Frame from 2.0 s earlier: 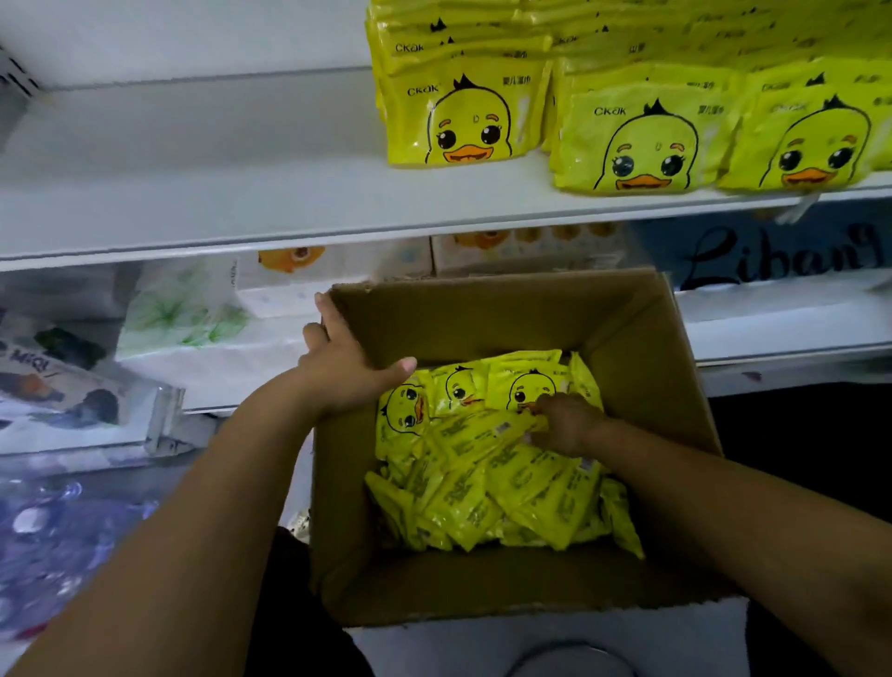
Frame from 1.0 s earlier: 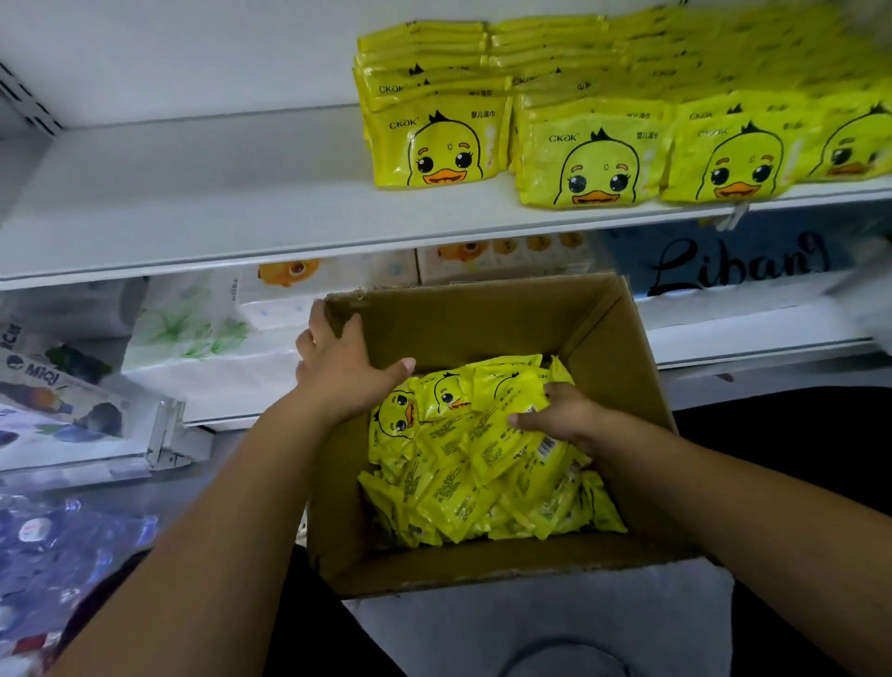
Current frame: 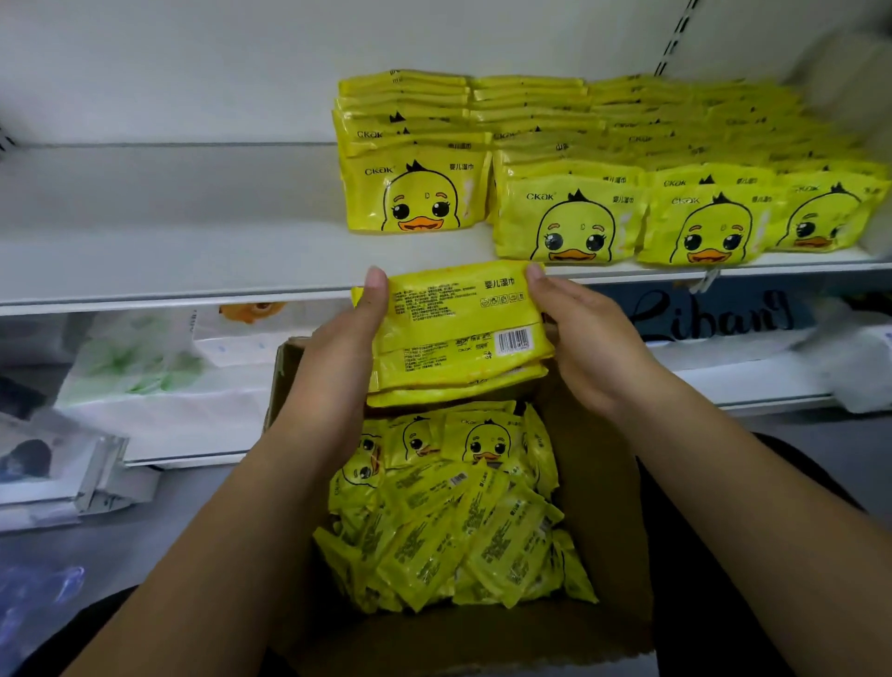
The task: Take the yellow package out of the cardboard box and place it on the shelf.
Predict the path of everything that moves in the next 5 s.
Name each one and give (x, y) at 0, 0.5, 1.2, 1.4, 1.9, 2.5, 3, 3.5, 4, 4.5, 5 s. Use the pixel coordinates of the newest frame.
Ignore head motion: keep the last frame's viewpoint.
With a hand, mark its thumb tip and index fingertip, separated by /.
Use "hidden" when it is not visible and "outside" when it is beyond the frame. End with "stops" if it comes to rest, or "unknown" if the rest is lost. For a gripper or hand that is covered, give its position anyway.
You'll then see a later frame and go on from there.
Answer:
yellow duck wipes pack: (453, 322) (459, 300) (451, 293) (467, 277) (446, 291) (411, 293) (410, 202) (402, 206) (412, 201) stops
yellow duck wipes pack: (460, 387) (457, 358) (452, 367) (471, 362) (444, 367) (403, 367) (374, 344) (377, 335) (404, 338) (408, 316) (402, 312)
left hand: (381, 253)/(404, 285) (344, 257)/(392, 255) (371, 274)/(400, 290) (389, 296)/(414, 306) (349, 273)/(384, 319) (307, 264)/(375, 327) (312, 263)/(338, 307) (322, 262)/(335, 287) (346, 286)/(343, 272) (312, 269)/(336, 280) (303, 279)/(337, 281)
right hand: (528, 273)/(503, 282) (532, 244)/(512, 240) (529, 255)/(515, 267) (541, 241)/(530, 254) (530, 245)/(532, 247) (453, 251)/(461, 246) (465, 152)/(464, 145) (429, 216)/(427, 155) (459, 274)/(443, 298) (484, 269)/(482, 289) (471, 306)/(462, 315)

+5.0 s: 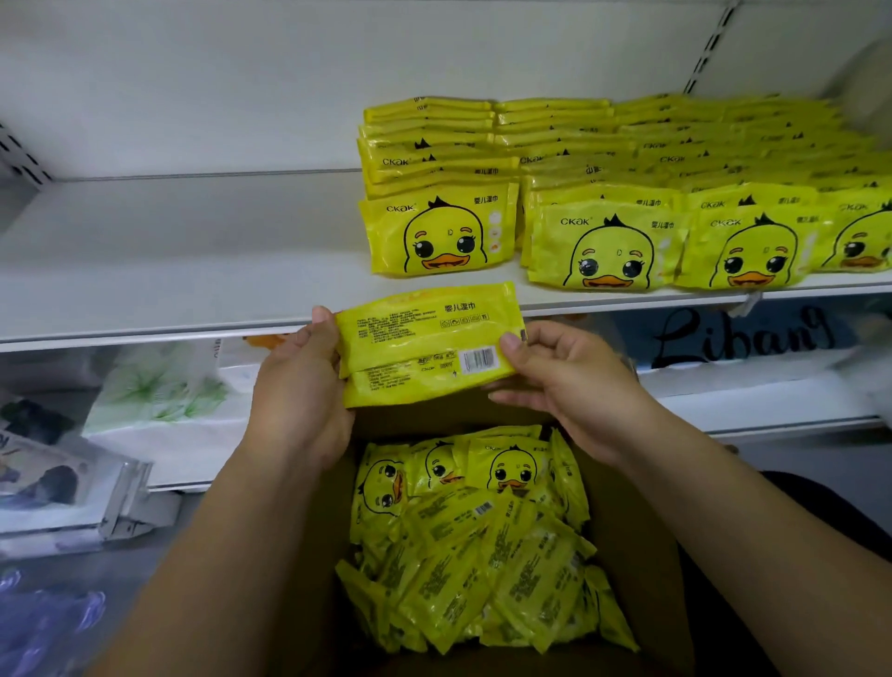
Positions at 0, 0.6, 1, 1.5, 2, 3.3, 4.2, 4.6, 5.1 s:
yellow duck wipes pack: (431, 343) (442, 335) (443, 345) (450, 351) (436, 254) (452, 246) stops
yellow duck wipes pack: hidden hidden hidden hidden hidden hidden (513, 436) (511, 442) (534, 507)
yellow duck wipes pack: hidden hidden hidden hidden hidden (446, 515) (466, 468) (464, 462) (463, 437)
left hand: (331, 312)/(365, 313) (385, 347)/(389, 348) (356, 310)/(388, 320) (372, 300)/(403, 317) (363, 313)/(336, 295) (354, 453)/(300, 442) (345, 450)/(298, 444) (343, 449)/(296, 442) (421, 418)/(411, 419)
right hand: (505, 340)/(495, 348) (520, 309)/(519, 313) (520, 293)/(526, 336) (468, 347)/(487, 290) (443, 269)/(445, 205) (452, 518)/(458, 528) (476, 470)/(485, 459) (477, 462)/(490, 466) (493, 436)/(487, 424)

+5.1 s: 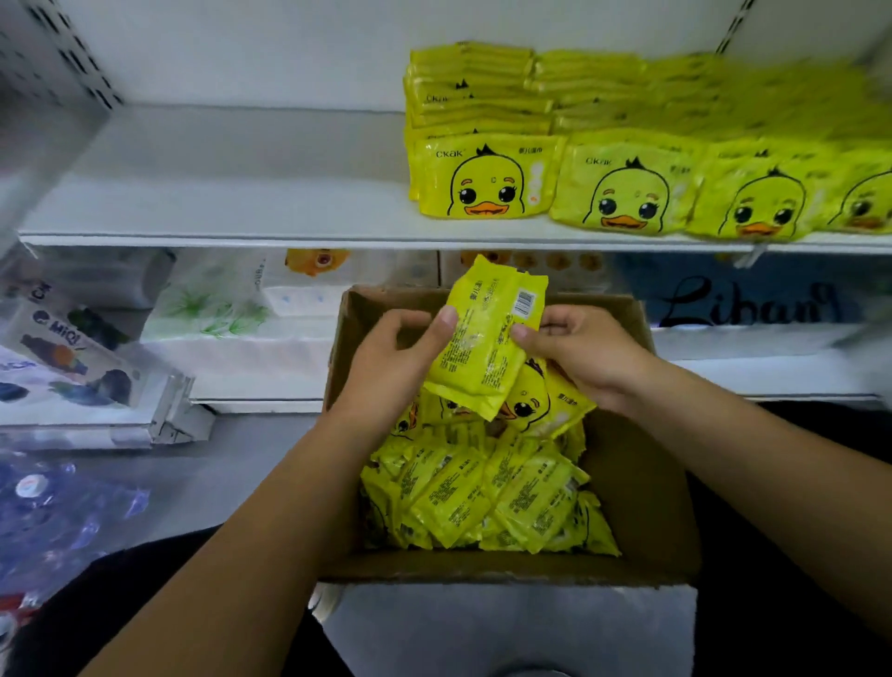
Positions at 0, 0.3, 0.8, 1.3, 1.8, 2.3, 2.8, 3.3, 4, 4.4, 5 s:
yellow duck wipes pack: (541, 399) (546, 363) (550, 269) (516, 317) (491, 283) (481, 262) (472, 227) (467, 221) (479, 200) (475, 199) (489, 207)
yellow duck wipes pack: (485, 335) (471, 288) (417, 238) (502, 241) (456, 214) (449, 312) (435, 302) (422, 285) (348, 218) (349, 222) (366, 229)
left hand: (453, 307)/(440, 319) (471, 295)/(472, 285) (416, 239)/(422, 227) (489, 259)/(500, 290) (419, 226)/(440, 242) (412, 211)/(446, 224) (388, 228)/(424, 231) (386, 203)/(425, 215) (361, 208)/(349, 185) (362, 222)/(348, 190) (351, 238)/(333, 208)
right hand: (510, 338)/(506, 329) (531, 287)/(513, 269) (575, 254)/(577, 238) (542, 295)/(528, 270) (546, 226)/(540, 240) (539, 263)/(526, 248) (550, 229)/(527, 230) (497, 221)/(506, 183) (492, 188)/(512, 146) (472, 221)/(498, 147) (350, 135)/(354, 137)

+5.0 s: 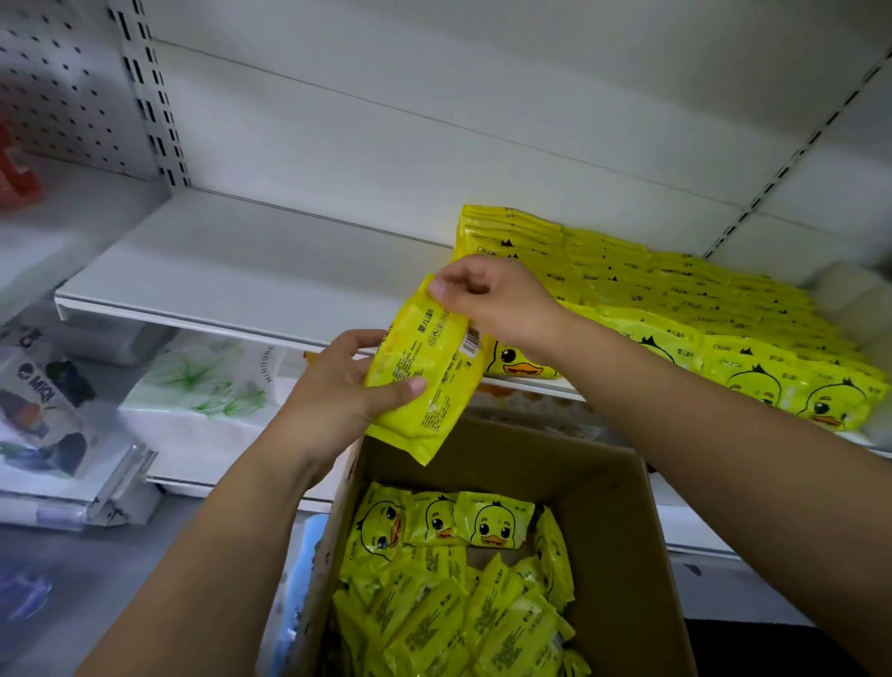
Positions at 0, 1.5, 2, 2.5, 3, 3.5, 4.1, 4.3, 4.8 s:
yellow duck wipes pack: (428, 368) (387, 303) (408, 366) (397, 350) (388, 304) (384, 297) (396, 215) (398, 214) (406, 218)
left hand: (422, 382)/(398, 342) (295, 330)/(314, 364) (330, 304)/(390, 323) (346, 329)/(374, 314) (373, 328)/(356, 302) (354, 294)/(334, 278) (380, 308)/(350, 322) (385, 309)/(357, 325) (369, 309)/(356, 325)
right hand: (431, 287)/(433, 288) (458, 260)/(463, 243) (386, 293)/(383, 274) (419, 324)/(416, 308) (391, 291)/(415, 223) (402, 290)/(399, 258) (397, 213)/(409, 198) (398, 211)/(409, 201) (407, 215)/(430, 177)

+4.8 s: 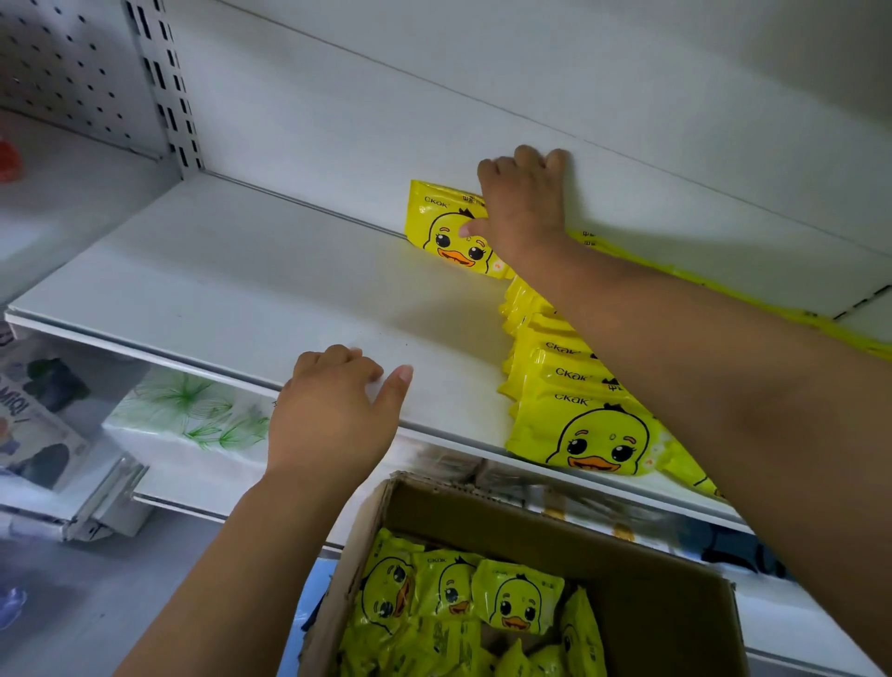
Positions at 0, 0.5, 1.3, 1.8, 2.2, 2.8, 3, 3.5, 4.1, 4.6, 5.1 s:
left hand: (401, 365)/(382, 377) (390, 430)/(379, 429) outside (315, 675)/outside (317, 673)/outside (313, 676)/outside (319, 672)/outside outside outside outside outside
right hand: (460, 231)/(494, 184) (477, 327)/(499, 324) outside outside outside outside outside/(433, 676) outside outside outside outside

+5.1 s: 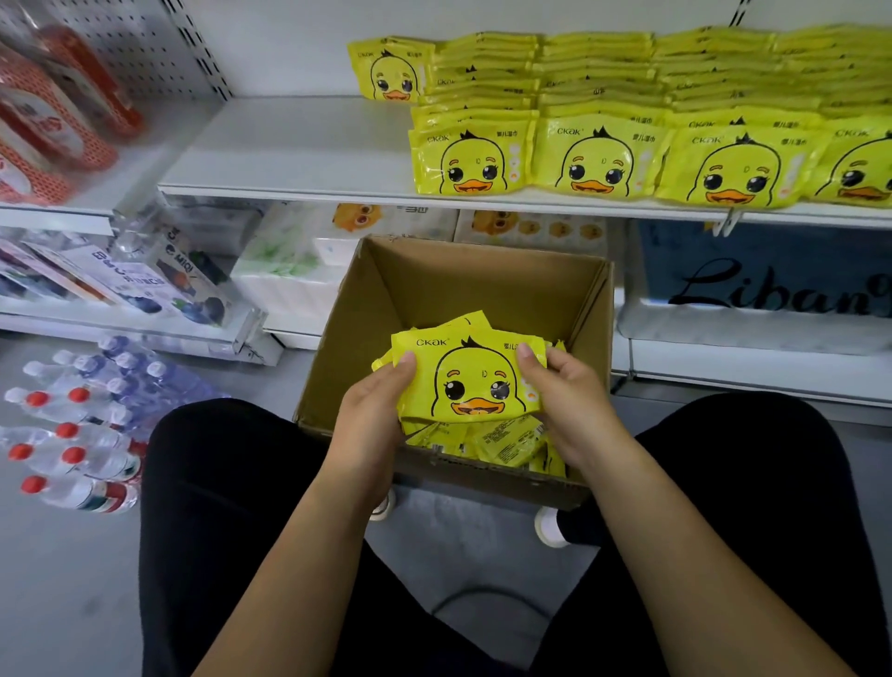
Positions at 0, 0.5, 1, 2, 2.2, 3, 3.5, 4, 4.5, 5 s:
yellow duck wipes pack: (468, 375) (457, 362) (369, 203) (275, 97) (324, 54) (322, 71) stops
yellow duck wipes pack: (453, 325) (426, 302) (346, 150) (228, 94) (239, 137) (279, 130) (344, 179) (351, 164) (338, 143) (331, 130)
left hand: (409, 352)/(438, 360) (382, 326)/(411, 329) (295, 175)/(332, 177) (226, 99)/(249, 98) (246, 136)/(234, 123) (277, 141)/(267, 122) (305, 146)/(312, 143) (317, 166)/(338, 179) (274, 133)/(302, 150) (247, 103)/(268, 134)
right hand: (521, 339)/(524, 340) (542, 302)/(518, 319) (455, 209)/(440, 215) (304, 113)/(322, 84) (334, 62)/(353, 41) (311, 59)/(327, 51) (339, 156)/(370, 164) (372, 146)/(386, 144) (380, 89)/(371, 98) (383, 57)/(377, 79)

